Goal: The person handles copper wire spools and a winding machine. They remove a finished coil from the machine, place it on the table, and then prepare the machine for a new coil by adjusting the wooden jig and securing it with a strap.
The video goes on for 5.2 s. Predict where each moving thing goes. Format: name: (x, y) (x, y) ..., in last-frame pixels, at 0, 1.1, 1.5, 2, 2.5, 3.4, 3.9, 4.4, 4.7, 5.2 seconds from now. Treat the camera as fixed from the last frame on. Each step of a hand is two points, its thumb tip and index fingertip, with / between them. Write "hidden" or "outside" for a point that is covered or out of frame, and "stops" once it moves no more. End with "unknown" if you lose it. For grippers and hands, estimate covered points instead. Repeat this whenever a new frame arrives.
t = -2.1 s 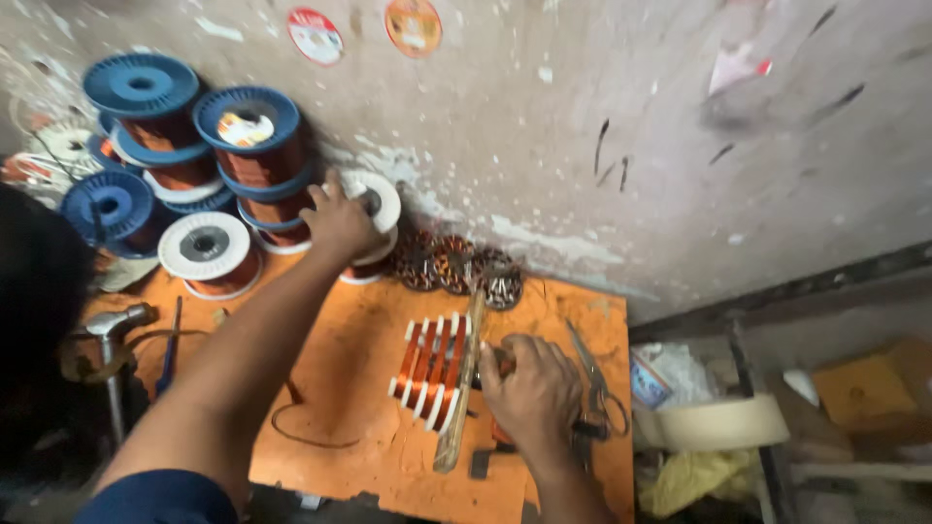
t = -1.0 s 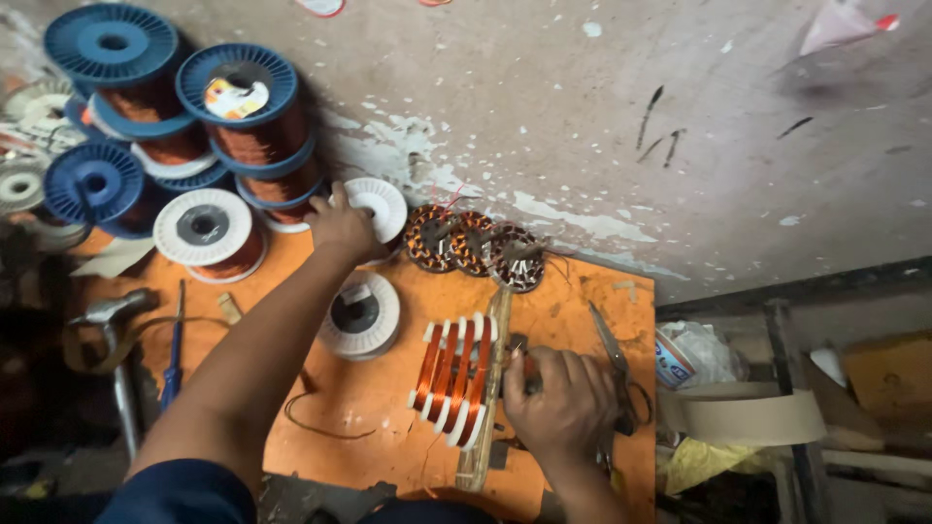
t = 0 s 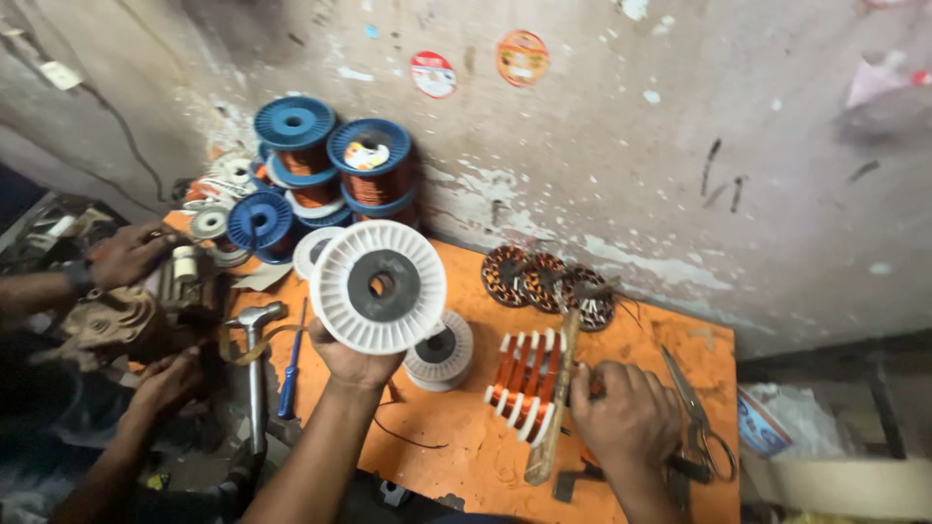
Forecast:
plain white wire spool: (377, 288) (409, 286) (425, 265) (429, 257) (423, 262) (423, 262) (423, 262) (423, 262) (430, 259) (411, 256)
blue wire spool with sticker: (373, 162) (373, 162) (373, 162) (373, 162) (373, 154) (325, 256) (364, 159) stops
left hand: (321, 317)/(362, 254) (414, 313)/(390, 258) (446, 270)/(418, 252) (445, 279)/(436, 257) (388, 178)/(365, 139) (342, 253)/(311, 233) (389, 174)/(361, 147) (409, 217)/(386, 174) (454, 287)/(428, 265) (395, 251)/(397, 232)
right hand: (585, 367)/(600, 379) (580, 357)/(594, 365) (595, 366)/(606, 370) (605, 366)/(612, 373) (584, 360)/(596, 368) (582, 366)/(592, 376) stops

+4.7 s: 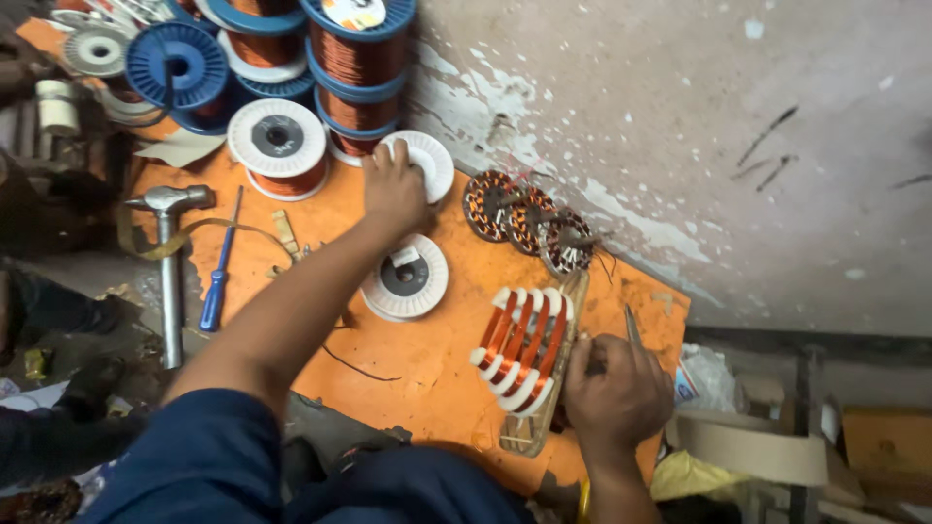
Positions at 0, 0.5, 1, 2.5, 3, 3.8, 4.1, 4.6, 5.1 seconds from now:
plain white wire spool: (417, 172) (406, 169) (387, 259) (419, 173) (414, 169) (408, 176) stops
teal-blue wire spool: (259, 7) (259, 7) (259, 7) (259, 7) (259, 7) (259, 7) (259, 7) outside outside
left hand: (439, 210)/(412, 179) (391, 161)/(391, 134) (293, 248)/(367, 215) (438, 195)/(414, 178) (435, 200)/(425, 169) (411, 44)/outside (409, 38)/outside outside outside
right hand: (588, 339)/(596, 348) (585, 340)/(595, 349) (590, 335)/(599, 343) (593, 329)/(600, 342) (603, 325)/(612, 342) (603, 325)/(613, 339) (598, 324)/(605, 336) (587, 339)/(599, 348) (588, 338)/(600, 346)

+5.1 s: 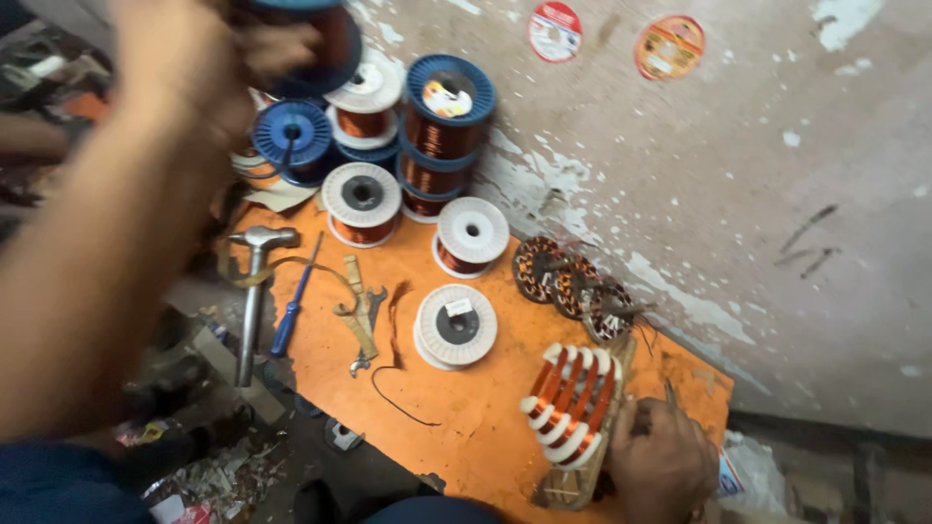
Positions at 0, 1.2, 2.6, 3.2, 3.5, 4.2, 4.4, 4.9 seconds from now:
teal-blue wire spool: (301, 35) (383, 336) (397, 187) (390, 274) (377, 281) stops
left hand: outside (359, 337)/(353, 321) (370, 189)/(363, 177) (373, 277)/(363, 264) (362, 287)/(350, 275) (388, 313)/(370, 282) (399, 297)/(386, 263) (396, 264)/(363, 215)
right hand: (635, 404)/(646, 415) (640, 390)/(645, 400) (641, 404)/(652, 417) (655, 406)/(659, 420) (653, 406)/(661, 419) (654, 400)/(660, 415) stops

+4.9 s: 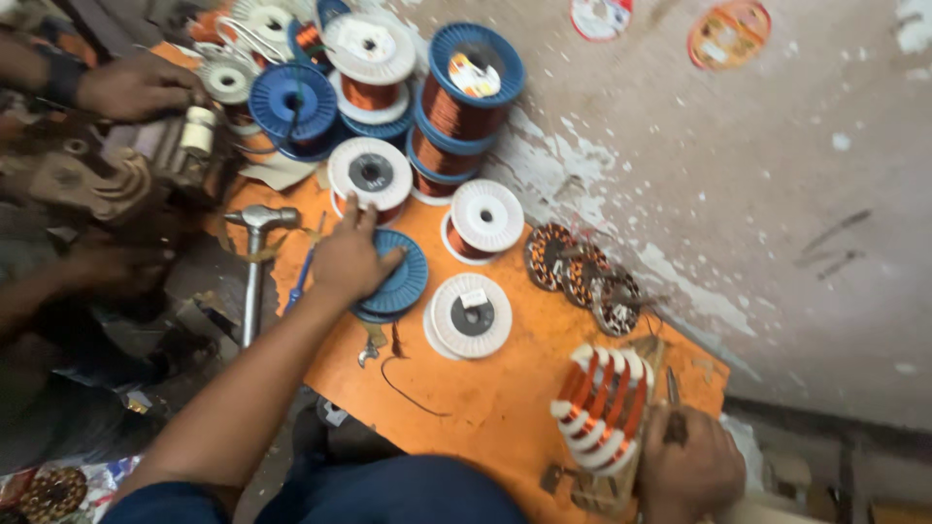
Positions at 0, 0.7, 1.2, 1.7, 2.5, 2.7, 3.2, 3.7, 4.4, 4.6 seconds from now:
blue wire spool with sticker: (470, 82) (470, 82) (470, 82) (470, 82) (470, 82) (470, 82) (470, 82) (470, 82) (512, 143) (522, 208)
left hand: (403, 254)/(367, 201) (401, 251)/(367, 203) (400, 253)/(365, 203) (398, 255)/(365, 203) (398, 253)/(363, 201) (396, 253)/(363, 200) (394, 254)/(363, 202) (444, 166)/(415, 101) (535, 179)/(518, 124) (535, 241)/(527, 189)
right hand: (665, 403)/(675, 414) (622, 396)/(623, 400) unknown

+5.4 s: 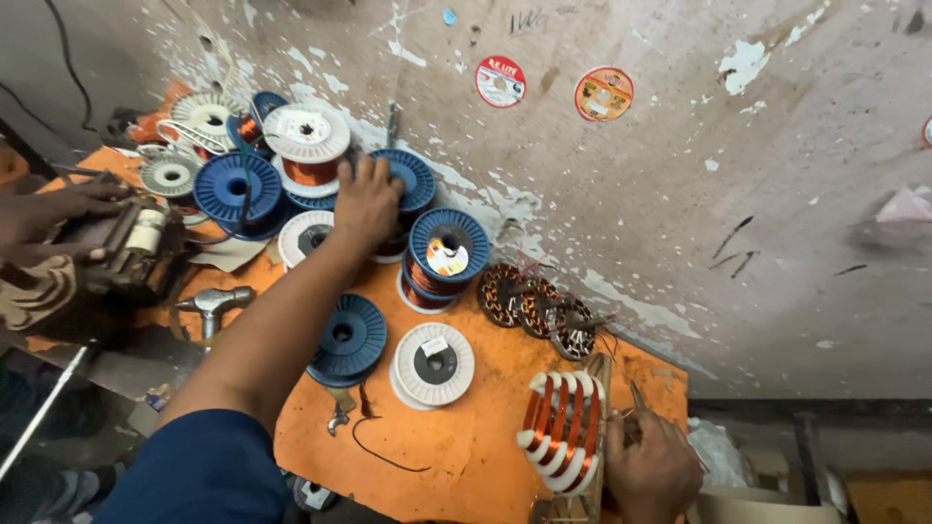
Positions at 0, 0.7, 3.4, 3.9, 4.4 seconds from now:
blue wire spool: (396, 189) (329, 240) (311, 232) stops
white wire spool with dark hub: (390, 249) (390, 249) (394, 201) (398, 217) (398, 172)
left hand: (399, 201)/(397, 183) (350, 280)/(329, 245) (394, 222)/(393, 203) (383, 229)/(391, 215) (384, 183)/(399, 166)

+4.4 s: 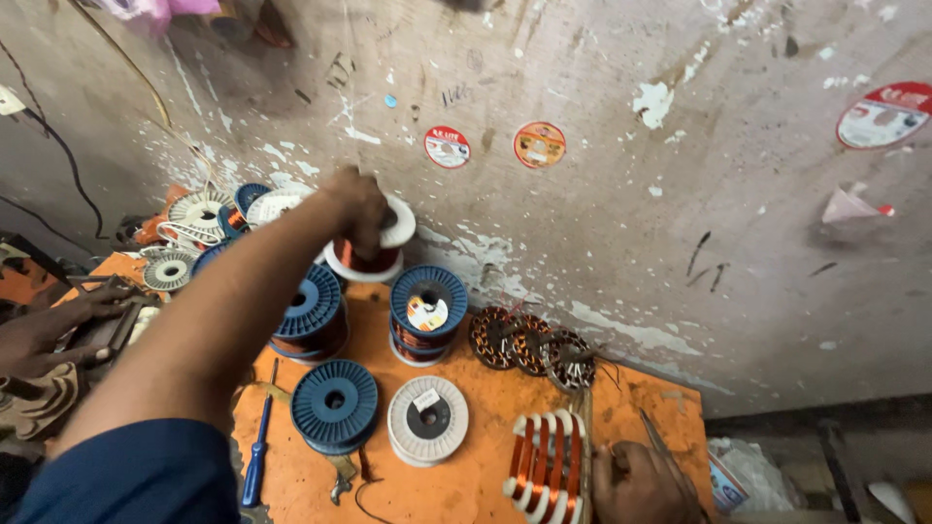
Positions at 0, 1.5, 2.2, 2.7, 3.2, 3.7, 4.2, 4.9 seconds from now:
white wire spool with small label: (427, 419) (427, 419) (427, 419) (427, 419) (427, 419) (436, 419) (423, 323) (434, 308)
plain white wire spool: (418, 349) (418, 349) (412, 344) (376, 307) stops
blue wire spool with sticker: (427, 310) (427, 310) (428, 304) (386, 262) (361, 255) stops
teal-blue wire spool: (335, 406) (335, 406) (335, 406) (335, 406) (335, 406) (335, 406) (335, 406) (357, 410)
white wire spool with dark hub: (373, 239) outside outside stops
left hand: (362, 251)/(375, 232) outside (462, 349)/(472, 327) (421, 312)/(416, 289) (408, 317)/(405, 296) (430, 457)/(469, 418) (407, 343)/(417, 330) (313, 465)/(382, 398)

